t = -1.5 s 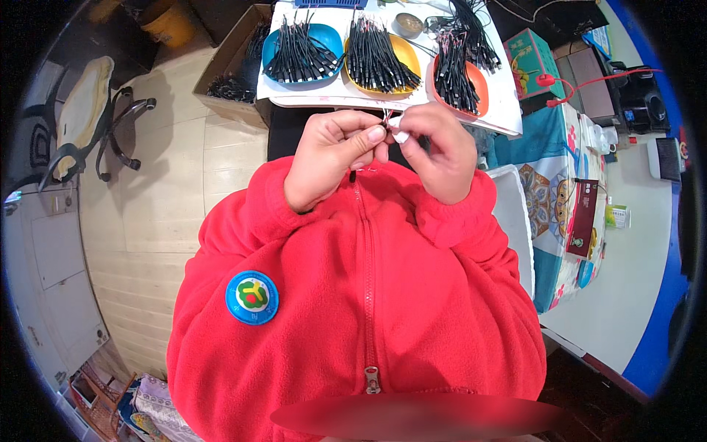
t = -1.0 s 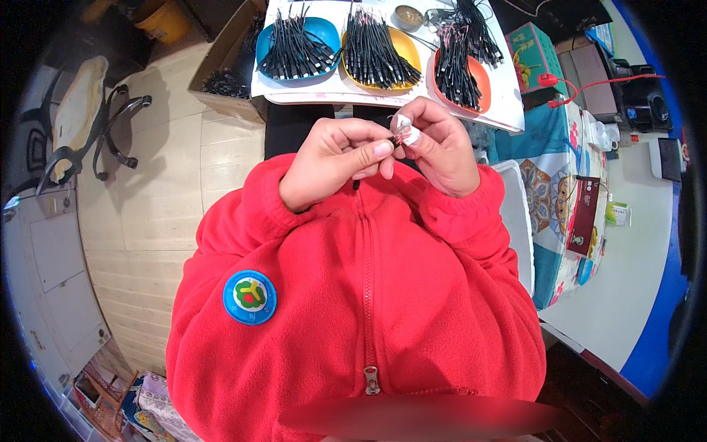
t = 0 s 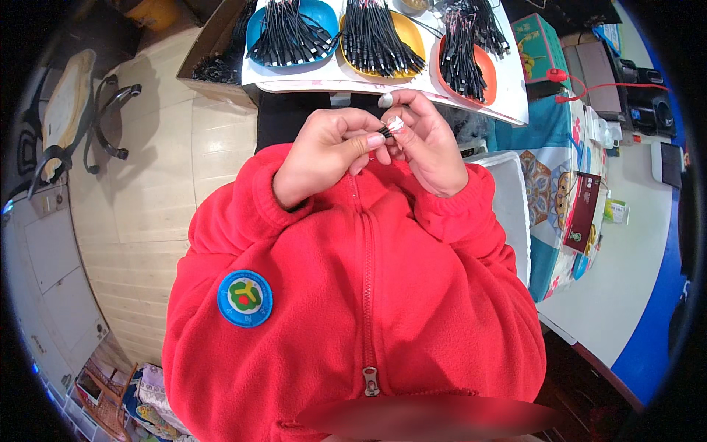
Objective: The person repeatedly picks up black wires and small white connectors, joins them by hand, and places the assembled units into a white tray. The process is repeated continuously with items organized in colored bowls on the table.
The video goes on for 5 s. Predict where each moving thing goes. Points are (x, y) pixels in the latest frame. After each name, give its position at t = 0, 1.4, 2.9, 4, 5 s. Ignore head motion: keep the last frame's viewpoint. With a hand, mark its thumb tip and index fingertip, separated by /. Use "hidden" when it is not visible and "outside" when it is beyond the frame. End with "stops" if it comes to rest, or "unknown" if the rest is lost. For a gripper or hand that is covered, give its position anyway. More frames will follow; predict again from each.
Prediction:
black cable bundle with stripped ends: (384, 131) (382, 144) (385, 147) (368, 151) (383, 156)
left hand: (380, 137)/(391, 139) (374, 147)/(381, 154) (378, 156)/(381, 153) (356, 149)/(373, 143) (375, 156)/(386, 150)
right hand: (394, 121)/(387, 102) (408, 151)/(407, 124) (404, 153)/(408, 135) (415, 147)/(422, 121) (404, 165)/(408, 156)

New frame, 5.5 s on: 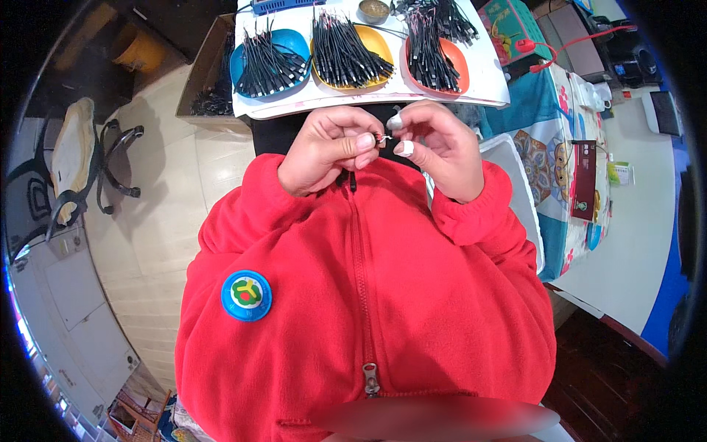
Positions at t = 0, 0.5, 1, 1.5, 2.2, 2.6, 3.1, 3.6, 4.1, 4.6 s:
black cable bundle with stripped ends: (379, 140) (378, 117) (370, 80) outside (364, 10) (367, 9) outside outside outside outside
left hand: (371, 141)/(380, 135) (365, 118)/(378, 113) (362, 82)/(371, 78) outside (360, 8)/(361, 8) (364, 5)/(364, 5) outside outside outside outside
right hand: (400, 143)/(399, 128) (391, 117)/(393, 108) (387, 84)/(388, 72) (388, 70)/(383, 68) (385, 91)/(379, 86) (381, 96)/(377, 92) (379, 102)/(377, 101) stops

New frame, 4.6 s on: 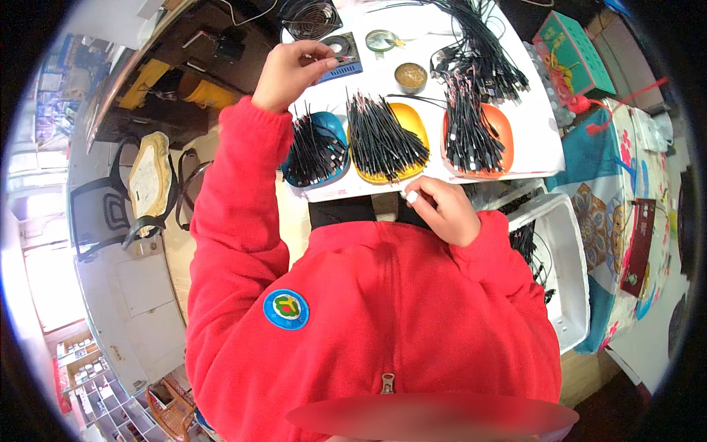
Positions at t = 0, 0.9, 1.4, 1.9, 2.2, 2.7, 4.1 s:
black cable bundle with stripped ends: (315, 59) (560, 289) (513, 243) hidden hidden hidden hidden
black cable bundle with stripped ends: hidden hidden hidden hidden hidden (289, 130) (350, 203)
left hand: (334, 64)/(333, 60) (392, 214)/(404, 204) (302, 153)/(298, 150) (317, 123)/(310, 126) (316, 123)/(310, 125) (289, 123)/(293, 115) (344, 187)/(346, 184)
right hand: (412, 198)/(410, 189) (570, 298)/(569, 294) (502, 252)/(510, 258) (425, 143)/(431, 143) (406, 119)/(416, 121) (403, 97)/(404, 88) (364, 213)/(363, 204)

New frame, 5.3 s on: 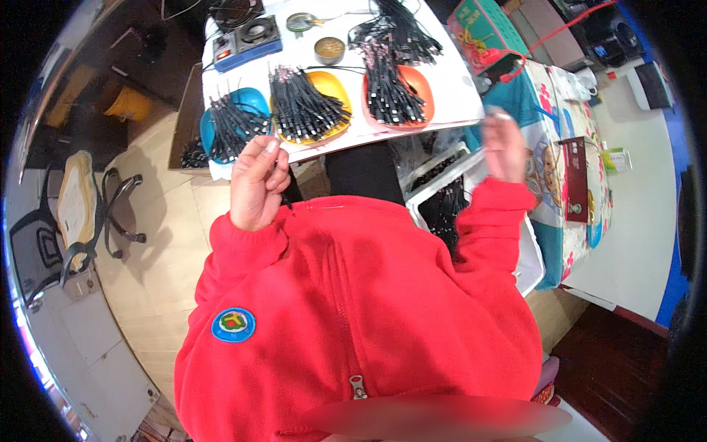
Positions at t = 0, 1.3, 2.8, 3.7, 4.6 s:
black cable bundle with stripped ends: (281, 166) (289, 142) (302, 165) (321, 150) (318, 150)
left hand: (271, 145)/(275, 143) (267, 124)/(278, 119) (295, 150)/(307, 151) (319, 137)/(329, 138) (322, 132)/(331, 129)
right hand: (506, 128)/(495, 117) (312, 164)/(322, 159) (314, 142)/(310, 132) (335, 132)/(331, 121) (427, 102)/(431, 102)

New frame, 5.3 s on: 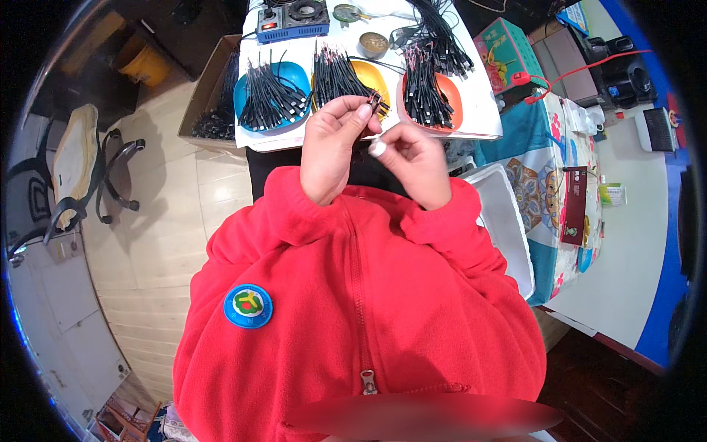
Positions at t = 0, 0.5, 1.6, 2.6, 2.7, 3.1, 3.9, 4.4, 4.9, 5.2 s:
black cable bundle with stripped ends: (365, 124) (369, 135) (357, 147) (346, 79) (321, 67) (327, 172) (360, 188) (356, 211) (368, 212) (366, 211)
left hand: (366, 107)/(373, 104) (373, 122)/(380, 119) (366, 127)/(375, 137) (338, 44)/(355, 46) (319, 29)/(335, 30) (333, 119)/(348, 115) (380, 146)/(383, 141) (376, 158)/(388, 162) (381, 177)/(392, 178) (378, 175)/(390, 173)
right hand: (376, 147)/(380, 143) (388, 122)/(393, 114) (392, 103)/(383, 99) (370, 146)/(374, 144) (352, 174)/(356, 170) (398, 110)/(393, 93) (401, 143)/(406, 134) (407, 154)/(399, 145) (403, 163)/(389, 143) (398, 163)/(387, 147)

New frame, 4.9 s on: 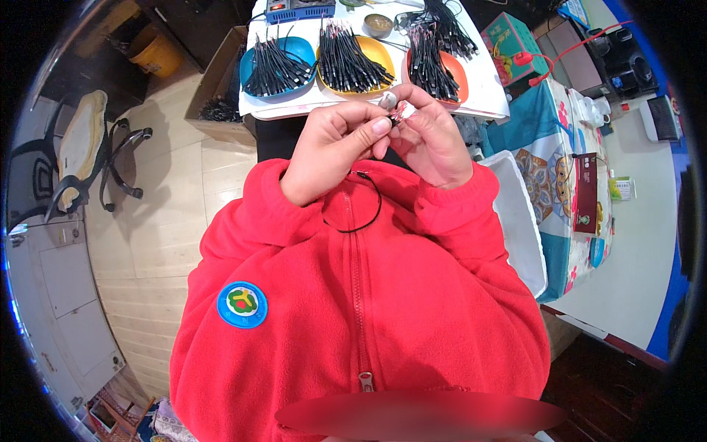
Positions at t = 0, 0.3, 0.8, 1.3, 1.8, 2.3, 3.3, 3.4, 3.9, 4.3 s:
black cable bundle with stripped ends: (370, 164) (368, 165) (364, 166) (362, 172) (363, 171) (364, 171) (366, 178) (391, 137) (365, 179) (364, 176)
left hand: (384, 124)/(396, 128) (381, 125)/(394, 126) (375, 123)/(385, 127) (374, 129)/(385, 132) (377, 132)/(385, 135) (383, 138)/(386, 145) (376, 155)/(383, 153) (371, 153)/(384, 143) (374, 152)/(376, 143) (363, 163)/(375, 150)
right hand: (406, 109)/(391, 92) (401, 112)/(389, 99) (386, 113)/(384, 98) (390, 122)/(373, 105) (396, 108)/(391, 95) (388, 120)/(391, 133) (402, 150)/(405, 143) (401, 148)/(403, 144) (406, 153)/(405, 138) (394, 152)/(388, 161)

